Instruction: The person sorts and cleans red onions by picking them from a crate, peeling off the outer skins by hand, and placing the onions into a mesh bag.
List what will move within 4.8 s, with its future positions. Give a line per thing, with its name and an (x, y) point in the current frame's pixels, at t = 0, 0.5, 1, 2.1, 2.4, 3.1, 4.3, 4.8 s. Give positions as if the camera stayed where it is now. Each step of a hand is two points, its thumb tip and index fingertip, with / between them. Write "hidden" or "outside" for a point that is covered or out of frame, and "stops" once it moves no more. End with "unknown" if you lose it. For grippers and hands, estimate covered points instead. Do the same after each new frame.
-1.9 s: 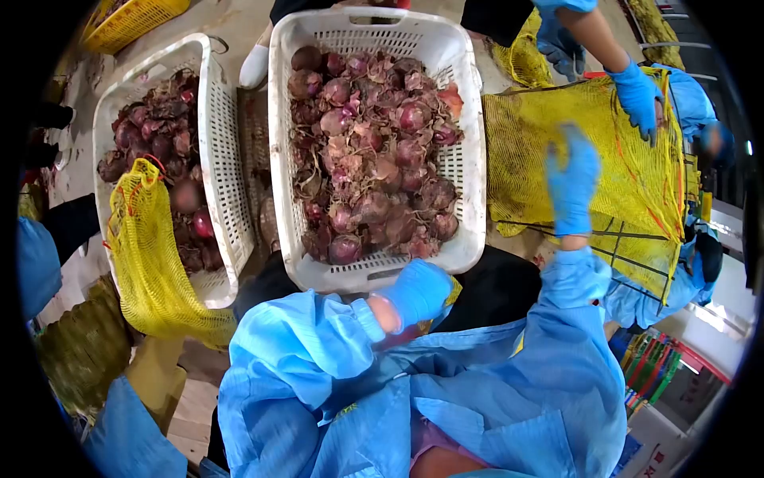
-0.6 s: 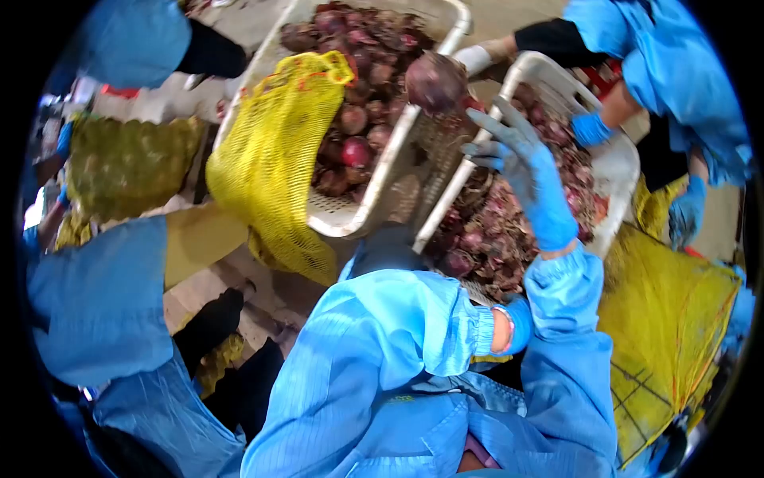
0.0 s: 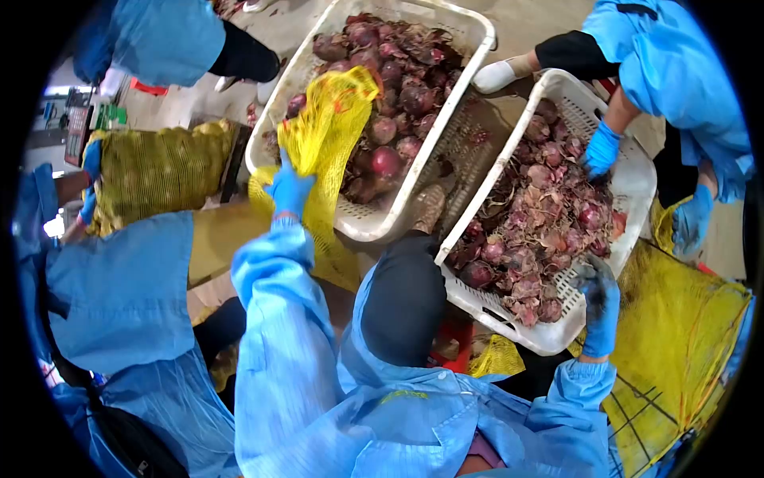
empty yellow mesh bag: (320, 149) (311, 255) hidden hidden hidden hidden hidden hidden
small red onion: hidden hidden hidden (554, 225) (498, 165) hidden hidden hidden
large purple-red onion: hidden hidden hidden hidden hidden (500, 251) (574, 285) (596, 277)
left hand: (313, 175)/(288, 155) (337, 298)/(334, 290) (466, 226)/(476, 210) (553, 234)/(557, 221) (489, 155)/(489, 147) (504, 246)/(505, 237) (570, 283)/(576, 270) (580, 293)/(595, 249)
right hand: (605, 275)/(589, 258) (606, 275)/(594, 261) (637, 271)/(631, 256) (662, 292)/(658, 278) (661, 290)/(659, 275) (656, 281)/(655, 269) (654, 280)/(651, 266) (605, 297)/(611, 267)

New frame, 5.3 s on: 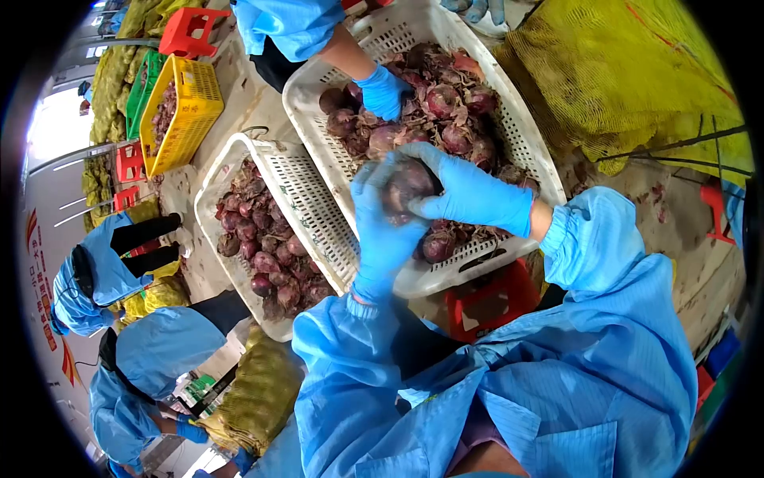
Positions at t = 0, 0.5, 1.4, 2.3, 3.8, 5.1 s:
large purple-red onion: (407, 186) (418, 178) (410, 181) (425, 181) (497, 107) (575, 196)
brownish red onion: hidden hidden hidden hidden (442, 248) (468, 263)
left hand: (426, 211)/(395, 160) (436, 199)/(404, 151) (378, 172)/(413, 152) (400, 172)/(420, 155) (452, 196)/(456, 183) (429, 251)/(454, 229)
right hand: (416, 209)/(399, 156) (426, 155)/(411, 156) (403, 197)/(389, 154) (420, 193)/(406, 165) (513, 69)/(491, 64) (595, 151)/(566, 139)

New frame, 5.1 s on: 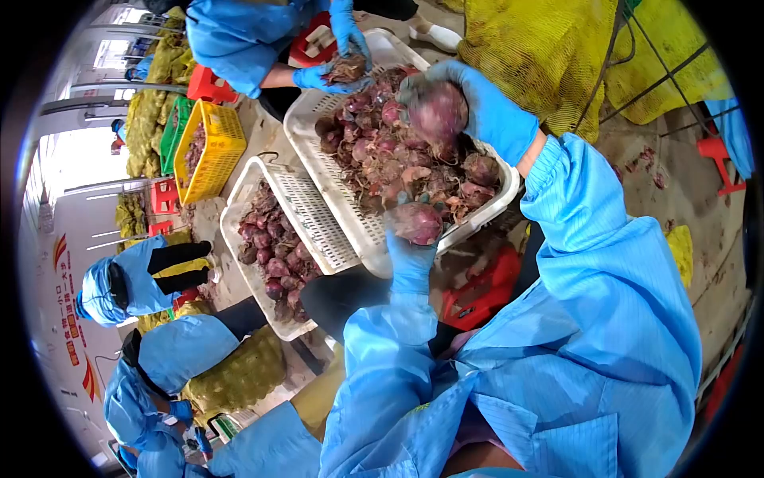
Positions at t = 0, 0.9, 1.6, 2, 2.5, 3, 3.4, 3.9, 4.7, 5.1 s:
large purple-red onion: (438, 114) (429, 236) (406, 190) (386, 172) (363, 69) (348, 106) (353, 108) (373, 113) (376, 189) (376, 186)
brownish red onion: (417, 223) (385, 207) (370, 146) (347, 134) (381, 101) (363, 148) (361, 169) (333, 169) (334, 165) (333, 153)
left hand: (381, 216)/(404, 199) (399, 228)/(359, 175) (378, 172)/(384, 170) (361, 170)/(364, 164) (298, 181)/(298, 164) (349, 162)/(367, 143) (343, 165)/(359, 154) (312, 170)/(334, 158) (321, 159)/(333, 149) (330, 158)/(329, 140)
right hand: (429, 73)/(410, 77) (392, 224)/(374, 214) (364, 168)/(373, 130) (351, 146)/(351, 133) (381, 59)/(366, 76) (361, 107)/(354, 113) (364, 93)/(357, 94) (369, 81)/(356, 90) (340, 164)/(355, 157) (343, 161)/(352, 157)

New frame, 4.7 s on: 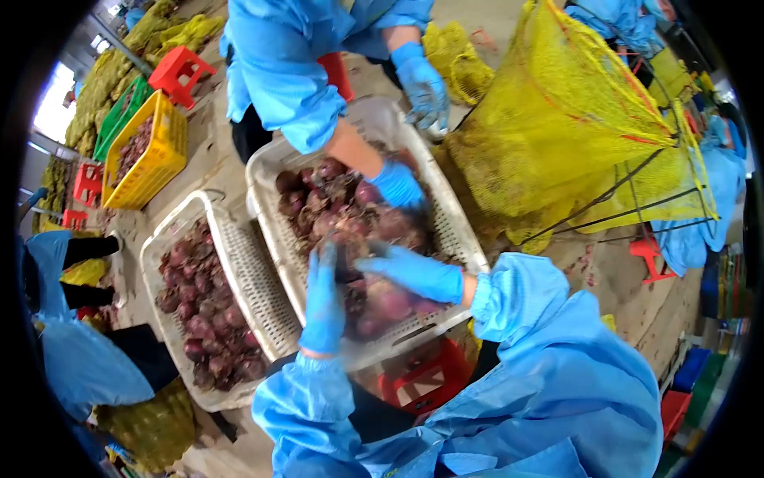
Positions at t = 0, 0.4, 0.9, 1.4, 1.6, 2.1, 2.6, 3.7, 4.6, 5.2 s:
large purple-red onion: (388, 299) (389, 296) (387, 300) (375, 304) (380, 306) (386, 300) (389, 303) (379, 287) (542, 96) hidden
brownish red onion: (345, 262) (348, 248) (350, 251) (350, 260) (358, 258) (355, 264) (354, 273) (324, 262) stops
left hand: (329, 249)/(336, 235) (343, 253)/(337, 225) (353, 259)/(341, 227) (355, 266)/(351, 244) (353, 270)/(353, 246) (334, 246)/(346, 238) (342, 253)/(347, 234) (300, 250)/(322, 234) (326, 257)/(325, 238) (299, 254)/(324, 240)
right hand: (357, 265)/(358, 251) (362, 262)/(355, 250) (365, 270)/(359, 253) (362, 283)/(365, 283) (362, 284)/(368, 286) (373, 270)/(367, 281) (376, 260)/(375, 279) (372, 242)/(355, 262) (563, 103)/(550, 91) (584, 104)/(563, 83)

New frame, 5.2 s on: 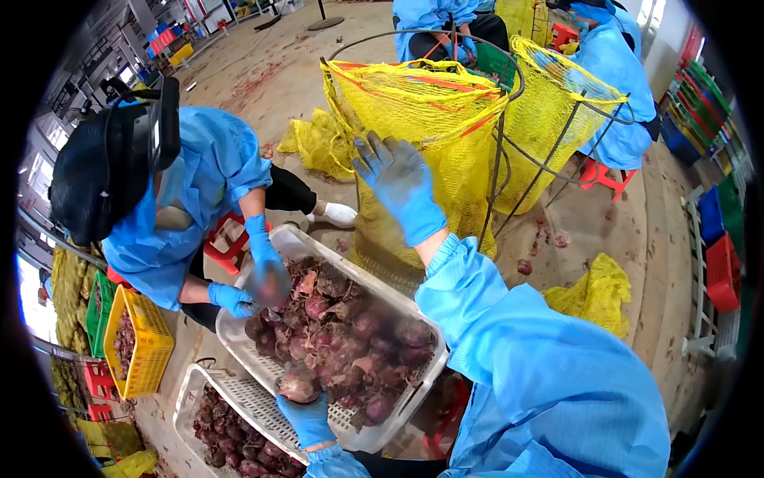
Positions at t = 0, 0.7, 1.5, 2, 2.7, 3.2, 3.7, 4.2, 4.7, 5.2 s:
brownish red onion: (298, 385) (301, 382) (312, 375) (309, 363) (312, 383) (312, 386) (324, 324) (322, 303) (370, 292) (444, 141)
left hand: (274, 386)/(288, 368) (274, 384)/(289, 365) (292, 382)/(294, 363) (288, 380)/(291, 356) (298, 378)/(295, 360) (291, 383)/(290, 357) (269, 382)/(279, 360) (350, 385)/(348, 372) (400, 391)/(396, 397) (398, 391)/(394, 396)
right hand: (404, 142)/(383, 135) (379, 157)/(352, 150) (294, 349)/(281, 334) (298, 359)/(286, 349) (317, 392)/(284, 367) (316, 398)/(285, 379) (316, 302)/(307, 308) (326, 280)/(307, 302) (381, 265)/(352, 288) (464, 122)/(435, 122)

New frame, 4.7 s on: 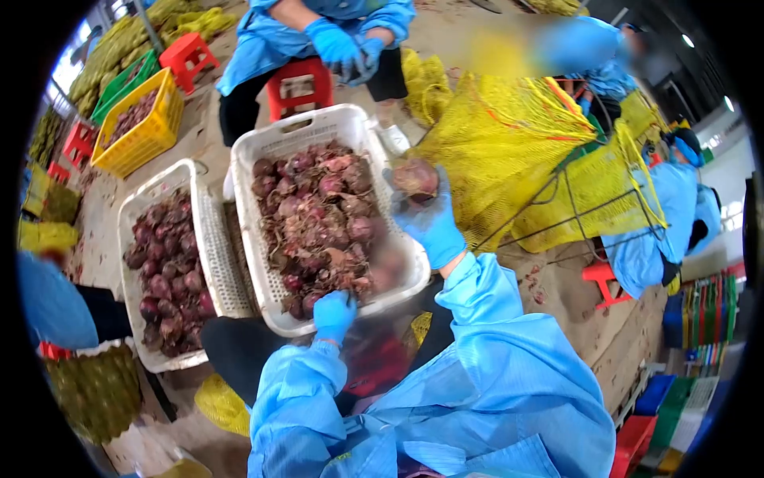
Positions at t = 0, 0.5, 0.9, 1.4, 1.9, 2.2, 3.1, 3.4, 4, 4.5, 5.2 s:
brownish red onion: (415, 182) (548, 119) hidden hidden hidden hidden hidden hidden hidden hidden hidden
large dark red onion: hidden hidden (390, 260) (390, 260) (395, 256) (390, 254) (361, 260) (365, 243) (422, 179) (436, 173) (379, 280)
pinkish red onion: hidden hidden hidden hidden hidden hidden hidden hidden (400, 265) (382, 271) (360, 241)
left hand: (353, 296)/(345, 300) (351, 295)/(343, 299) (352, 293)/(344, 300) (354, 295)/(345, 299) (405, 268)/(402, 240) (394, 254)/(391, 240) (367, 260)/(359, 247) (333, 231)/(354, 226) (379, 221)/(385, 218) (376, 271)/(380, 263) (332, 225)/(337, 215)
right hand: (439, 168)/(404, 169) (568, 118)/(551, 105) (588, 80)/(590, 72) (413, 175)/(401, 172) (429, 170)/(421, 166) (433, 167)/(427, 161) (366, 249)/(351, 247) (369, 223)/(355, 223) (442, 153)/(430, 154) (455, 148)/(445, 146) (356, 258)/(350, 239)

